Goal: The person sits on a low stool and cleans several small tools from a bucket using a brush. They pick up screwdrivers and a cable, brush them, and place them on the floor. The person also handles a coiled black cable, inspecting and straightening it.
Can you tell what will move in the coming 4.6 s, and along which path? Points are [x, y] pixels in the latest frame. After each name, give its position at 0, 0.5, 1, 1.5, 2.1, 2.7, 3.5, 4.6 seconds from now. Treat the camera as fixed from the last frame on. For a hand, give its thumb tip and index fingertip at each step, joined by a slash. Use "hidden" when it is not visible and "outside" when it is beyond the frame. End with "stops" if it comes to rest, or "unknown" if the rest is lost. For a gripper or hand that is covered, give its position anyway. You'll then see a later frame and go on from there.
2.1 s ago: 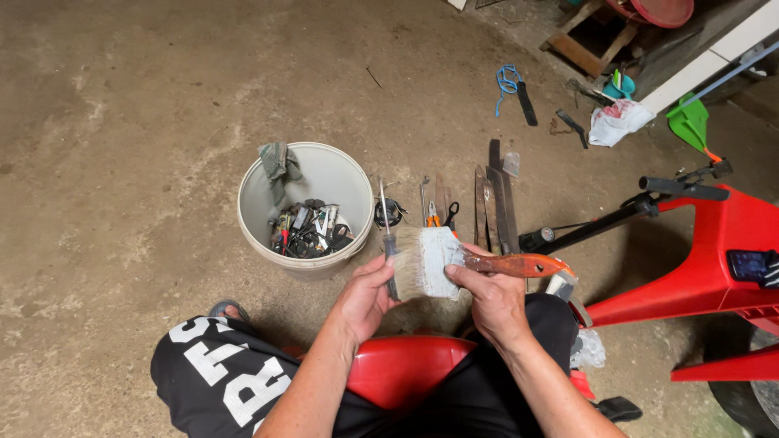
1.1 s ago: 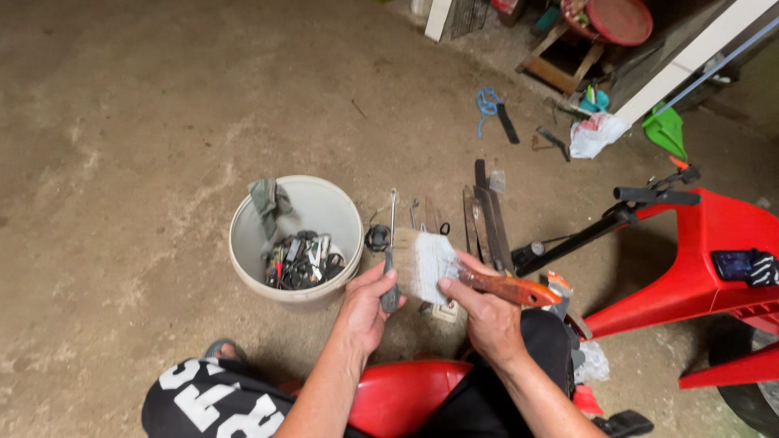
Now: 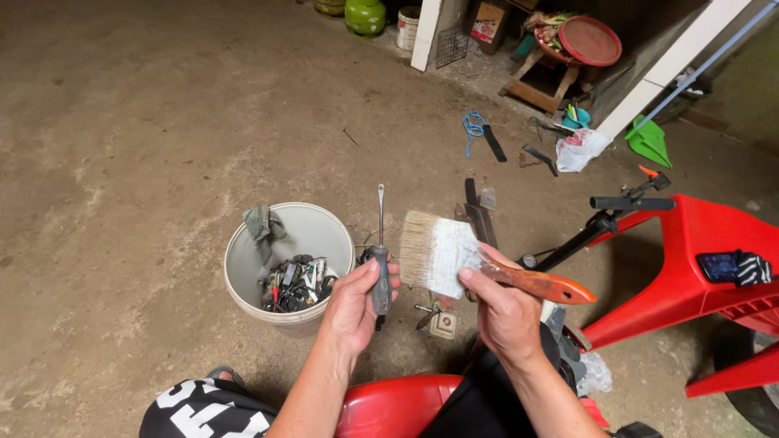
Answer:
wide paintbrush with orange-brown handle: [472, 263] [443, 274] [437, 272] [411, 312] [447, 287] [428, 284] [420, 302] [471, 262]
gray-handled screwdriver: [381, 258] [365, 251] [369, 253] [355, 256] [366, 276] [368, 275] [359, 274] [379, 308]
left hand: [373, 263]/[388, 258] [352, 251]/[371, 249] [354, 251]/[374, 253] [363, 268]/[368, 262] [361, 274]/[377, 270] [363, 273]/[379, 270] [350, 271]/[368, 268] [372, 291]/[395, 305]
right hand: [469, 275]/[471, 246] [436, 288]/[439, 269] [433, 288]/[436, 266] [417, 328]/[417, 305] [444, 297]/[439, 273] [423, 297]/[427, 270] [418, 320]/[423, 293] [452, 270]/[458, 249]

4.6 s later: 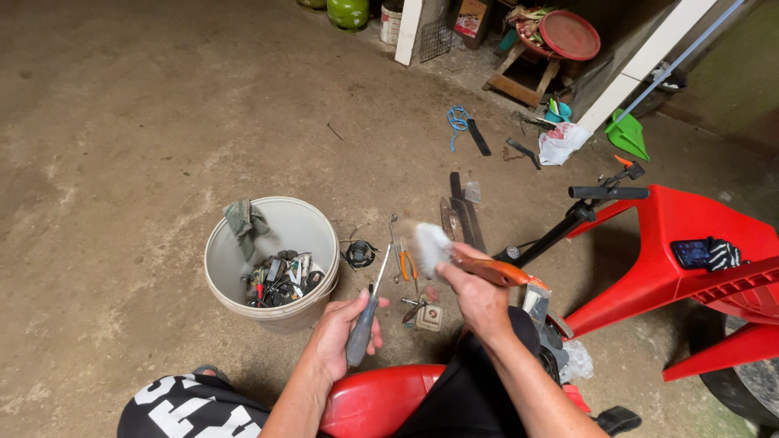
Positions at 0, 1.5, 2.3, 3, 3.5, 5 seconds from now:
wide paintbrush with orange-brown handle: [460, 259] [398, 296] [371, 287] [368, 261] [368, 245] [339, 249]
gray-handled screwdriver: [370, 307] [388, 306] [361, 302] [381, 285] [397, 254] [393, 261]
left hand: [363, 289]/[386, 303] [387, 306]/[401, 310] [366, 298]/[374, 299] [386, 295]/[393, 294] [372, 273]/[353, 245] [336, 269]/[316, 249]
right hand: [442, 268]/[448, 246] [399, 312]/[398, 284] [404, 333]/[378, 306] [372, 311]/[376, 310] [391, 271]/[383, 270] [389, 270]/[389, 275]

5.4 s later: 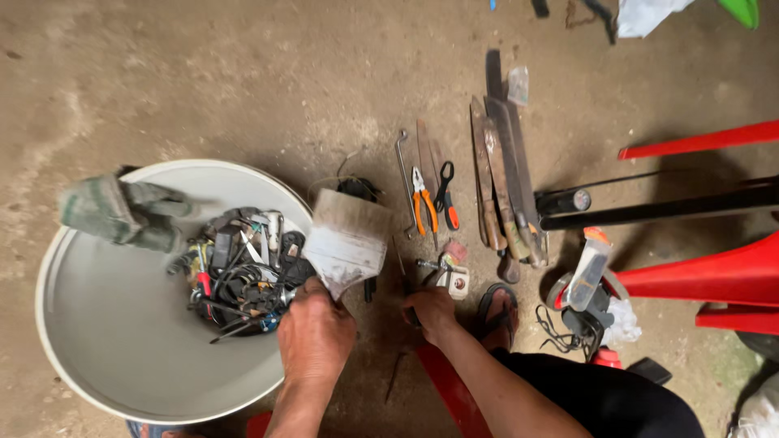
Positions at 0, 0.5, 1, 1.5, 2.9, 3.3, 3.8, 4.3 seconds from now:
wide paintbrush with orange-brown handle: [343, 255] [330, 246] [339, 246] [335, 247] [419, 291] [407, 306] [396, 304] [412, 313]
gray-handled screwdriver: [407, 290] [392, 278] [389, 274] [385, 266] hidden [383, 242] stops
long thin metal rod: hidden hidden hidden hidden hidden hidden [264, 316] [209, 269]
left hand: [327, 309]/[320, 292] [337, 289]/[325, 286] [340, 283]/[332, 280] [337, 281]/[328, 278] [255, 318]/[255, 311] [265, 328]/[265, 312] [282, 315]/[284, 315] [207, 272]/[204, 269]
right hand: [407, 301]/[409, 303] [390, 295]/[399, 295] [385, 288]/[393, 286] [386, 287]/[392, 294] [424, 313]/[422, 323] [417, 337]/[414, 344] [406, 335]/[397, 348] [416, 350]/[410, 355]

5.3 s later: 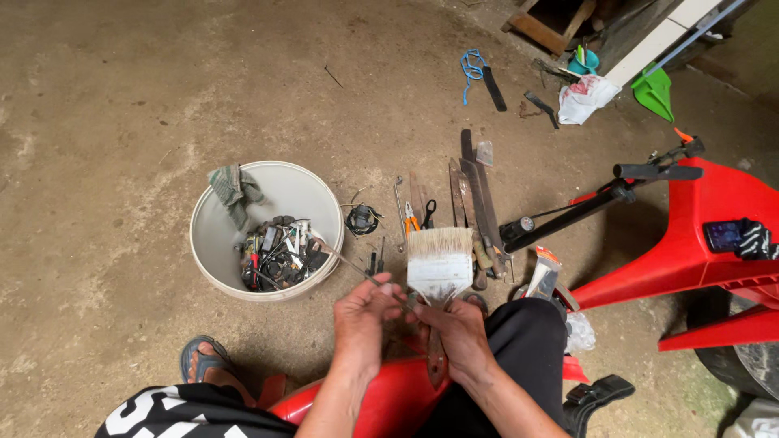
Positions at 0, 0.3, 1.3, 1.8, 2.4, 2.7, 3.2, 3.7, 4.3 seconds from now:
wide paintbrush with orange-brown handle: [438, 285] [445, 287] [438, 314] [442, 309] [450, 297] [440, 283] [433, 275] [451, 252] [482, 228]
long thin metal rod: [363, 273] [368, 262] [384, 279] [386, 266] [389, 300] [382, 266] [375, 262] [386, 253] [385, 267]
left hand: [389, 289]/[392, 275] [400, 286]/[399, 271] [366, 237]/[375, 233] [374, 235]/[383, 236] [388, 268]/[390, 251] [381, 273]/[385, 258] [378, 274]/[381, 255] [380, 267]/[382, 258] [388, 276]/[391, 266]
right hand: [419, 307]/[414, 315] [425, 311]/[421, 307] [419, 344]/[418, 347] [421, 341]/[419, 347] [430, 327]/[433, 330] [469, 299]/[455, 263] [460, 287]/[451, 253] [444, 279]/[448, 276] [476, 258]/[477, 252]

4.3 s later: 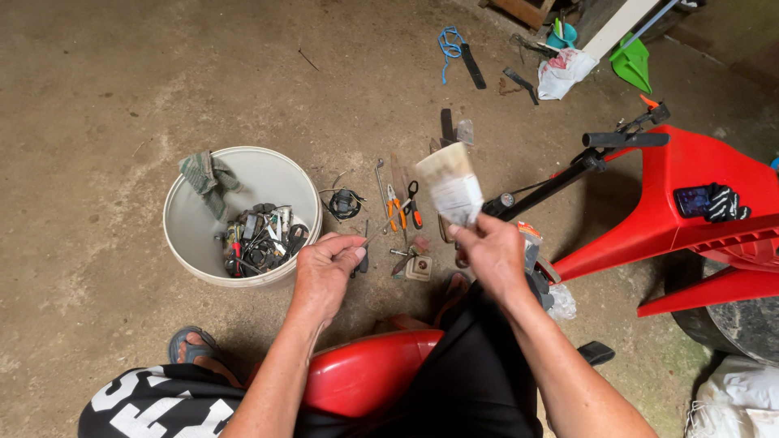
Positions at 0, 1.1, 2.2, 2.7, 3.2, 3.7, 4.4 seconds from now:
wide paintbrush with orange-brown handle: [458, 201] [423, 262] [406, 253] [410, 251] [415, 260] [410, 264] [424, 250]
long thin metal rod: [363, 242] [292, 230] [332, 238] [332, 239] [337, 249] [339, 254] [393, 250]
left hand: [366, 251]/[368, 241] [296, 226]/[297, 229] [362, 260]/[363, 247] [363, 261]/[366, 241] [317, 233]/[319, 219] [331, 244]/[331, 234] [327, 267]/[334, 263]
right hand: [452, 230]/[453, 225] [419, 282]/[416, 290] [395, 285]/[399, 288] [397, 283]/[401, 286] [405, 290]/[409, 299] [399, 293]/[403, 299] [412, 268]/[415, 273]

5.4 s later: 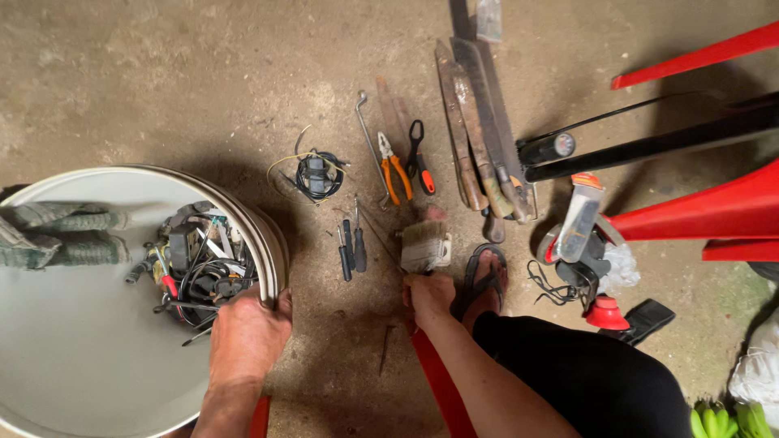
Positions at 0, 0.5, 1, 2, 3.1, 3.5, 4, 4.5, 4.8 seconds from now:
wide paintbrush with orange-brown handle: [424, 257] [406, 257] [403, 259] [377, 242] [254, 182] [254, 181] [258, 181] [252, 182] [249, 183]
white plastic bucket of tools: [128, 304] [139, 299] [132, 309] [82, 316] [99, 315] [94, 318] [98, 315] [77, 315] [77, 315]
left hand: [288, 295]/[270, 309] [284, 301]/[266, 309] [287, 308]/[271, 316] [273, 299]/[265, 305] [276, 311]/[274, 314] [283, 321]/[274, 316] [178, 289]/[168, 288] [200, 289]/[184, 277] [185, 288]/[183, 277]
right hand: [407, 277]/[414, 285] [390, 275]/[394, 280] [388, 275]/[389, 280] [369, 267]/[372, 267] [247, 232]/[277, 223] [244, 231]/[275, 224] [246, 233]/[268, 226] [238, 231]/[256, 222] [237, 233]/[256, 223]

